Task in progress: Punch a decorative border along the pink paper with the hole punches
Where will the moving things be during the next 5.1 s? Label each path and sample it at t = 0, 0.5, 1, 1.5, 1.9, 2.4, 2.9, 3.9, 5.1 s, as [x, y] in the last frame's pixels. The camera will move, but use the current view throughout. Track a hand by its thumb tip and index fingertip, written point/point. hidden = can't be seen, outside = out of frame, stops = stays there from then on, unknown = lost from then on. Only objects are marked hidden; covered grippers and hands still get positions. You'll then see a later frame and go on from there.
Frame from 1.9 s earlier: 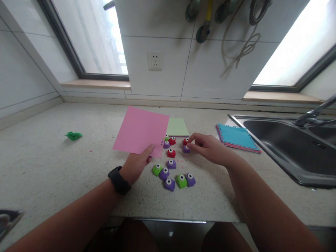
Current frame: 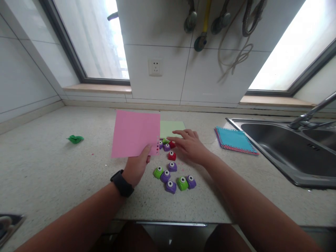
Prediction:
pink paper sheet: [136, 134] [141, 135] [144, 139] [146, 143] [147, 144] [149, 143] [151, 146] [153, 151] [151, 142]
purple hole punch: [166, 147] [173, 147] [187, 131] [194, 131] [192, 134] [187, 139] [189, 137] [195, 138] [176, 147]
right hand: [177, 143]/[169, 139] [176, 150]/[175, 148] [184, 138]/[187, 130] [191, 136]/[190, 130] [188, 140]/[187, 132] [184, 139]/[180, 140] [184, 137]/[182, 142] [189, 141]/[187, 142] [174, 143]/[176, 152]

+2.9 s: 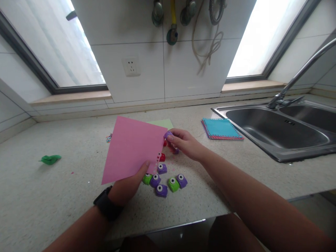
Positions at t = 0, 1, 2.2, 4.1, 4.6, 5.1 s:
purple hole punch: [169, 137] [174, 137] [157, 149] [156, 148] [159, 145] [159, 147]
right hand: [166, 137]/[166, 142] [171, 140]/[170, 141] [156, 145]/[160, 153] [155, 145]/[162, 154] [158, 142]/[164, 151] [158, 142]/[164, 150]

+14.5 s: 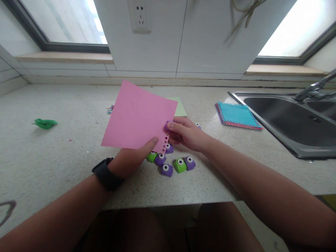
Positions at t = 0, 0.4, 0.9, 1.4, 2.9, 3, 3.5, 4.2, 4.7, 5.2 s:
pink paper sheet: [140, 119] [140, 119] [140, 118] [147, 117] [154, 115] stops
purple hole punch: [168, 126] [168, 126] [178, 118] [190, 108] hidden hidden hidden hidden hidden hidden
left hand: [157, 138]/[155, 127] [158, 138]/[155, 126] [156, 137]/[154, 134] [159, 138]/[155, 130] [147, 136]/[152, 129] [147, 136]/[152, 130] [148, 135]/[152, 132] stops
right hand: [165, 124]/[171, 132] [166, 124]/[170, 132] [178, 112]/[180, 123] [189, 106]/[184, 112] [181, 127]/[181, 134] [181, 127]/[181, 134] [182, 123]/[182, 130] [182, 123]/[183, 129] stops

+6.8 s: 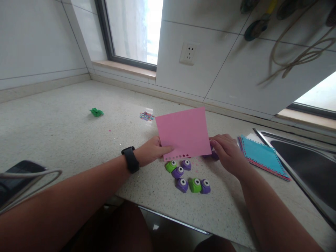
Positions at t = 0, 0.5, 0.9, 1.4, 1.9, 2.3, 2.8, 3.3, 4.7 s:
pink paper sheet: [184, 133] [183, 133] [183, 132] [181, 132] [181, 133] [179, 130] [174, 123] [170, 118] [172, 124]
purple hole punch: hidden [217, 152] [217, 174] [213, 184] stops
red hole punch: hidden hidden hidden hidden [208, 145] [218, 132] [230, 129] [237, 128] [218, 136]
left hand: [175, 149]/[179, 144] [175, 149]/[179, 144] [175, 149]/[179, 146] [176, 147]/[173, 150] [178, 147]/[174, 149] [176, 144]/[171, 151] [176, 139]/[172, 143] [175, 136]/[170, 137] [176, 145]/[170, 148]
right hand: [211, 142]/[206, 146] [219, 145]/[214, 152] [213, 168]/[216, 177] [211, 159]/[215, 169] [205, 144]/[204, 144] [221, 132]/[218, 131] [237, 130]/[238, 128] [236, 132]/[238, 126] [217, 138]/[215, 135]

